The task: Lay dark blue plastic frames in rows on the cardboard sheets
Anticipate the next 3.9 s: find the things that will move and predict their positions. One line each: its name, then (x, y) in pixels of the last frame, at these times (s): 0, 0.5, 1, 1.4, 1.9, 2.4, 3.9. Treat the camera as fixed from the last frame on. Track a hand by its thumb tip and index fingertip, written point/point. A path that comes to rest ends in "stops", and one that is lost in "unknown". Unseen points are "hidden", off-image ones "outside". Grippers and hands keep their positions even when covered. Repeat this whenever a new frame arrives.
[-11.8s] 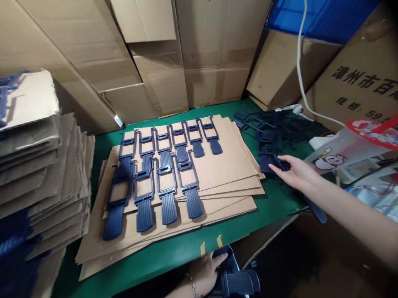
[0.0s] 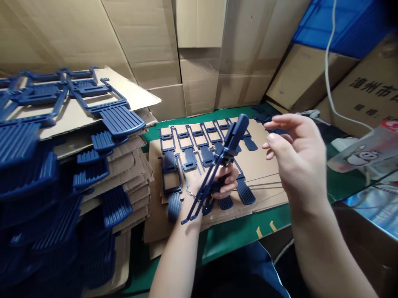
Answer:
bunch of dark blue plastic frames: (219, 166) (238, 177) hidden hidden hidden hidden hidden
dark blue plastic frame: hidden hidden (306, 149) (263, 177) (257, 177) (254, 177) (258, 178)
dark blue plastic frame: hidden hidden (209, 163) (203, 163) (205, 163) (212, 162) (293, 160)
left hand: (234, 167)/(227, 180) (249, 171)/(255, 180) (220, 148)/(234, 154) (208, 147)/(219, 151) (208, 148)/(218, 152) (213, 149)/(220, 153) (204, 149)/(208, 148)
right hand: (268, 142)/(268, 131) (263, 135)/(262, 128) (342, 160)/(325, 152) (266, 192)/(273, 191) (259, 189)/(263, 188) (257, 191)/(259, 186) (313, 188)/(310, 169)

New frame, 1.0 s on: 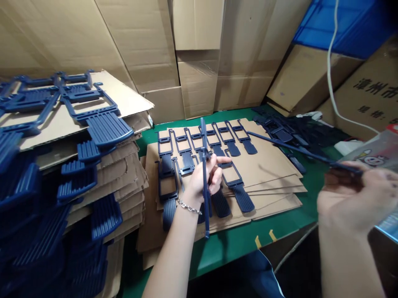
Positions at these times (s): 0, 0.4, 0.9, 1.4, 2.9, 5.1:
dark blue plastic frame: (308, 153) (263, 182) (257, 181) (254, 181) (258, 182) (258, 182)
dark blue plastic frame: (205, 170) (199, 169) (201, 169) (209, 168) (294, 167) (296, 183)
left hand: (217, 154)/(232, 160) (205, 152)/(216, 156) (205, 153)/(215, 157) (210, 154)/(218, 159) (200, 154)/(204, 153) (120, 253)/(123, 252)
right hand: (346, 169)/(328, 160) (265, 199)/(272, 200) (258, 196)/(262, 196) (256, 197)/(258, 192) (315, 196)/(311, 176) unknown

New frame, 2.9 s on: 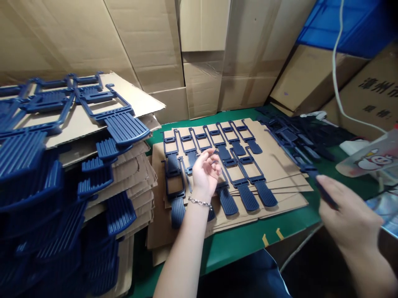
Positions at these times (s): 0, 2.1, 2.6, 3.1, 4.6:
cardboard sheet with rows of frames: (228, 164) (228, 164) (233, 166) (235, 167) (248, 151)
dark blue plastic frame: (302, 166) (304, 181) stops
left hand: (208, 153)/(212, 152) (134, 248)/(136, 247) (176, 206)/(169, 198) (179, 201)/(181, 199) (202, 176)/(200, 165)

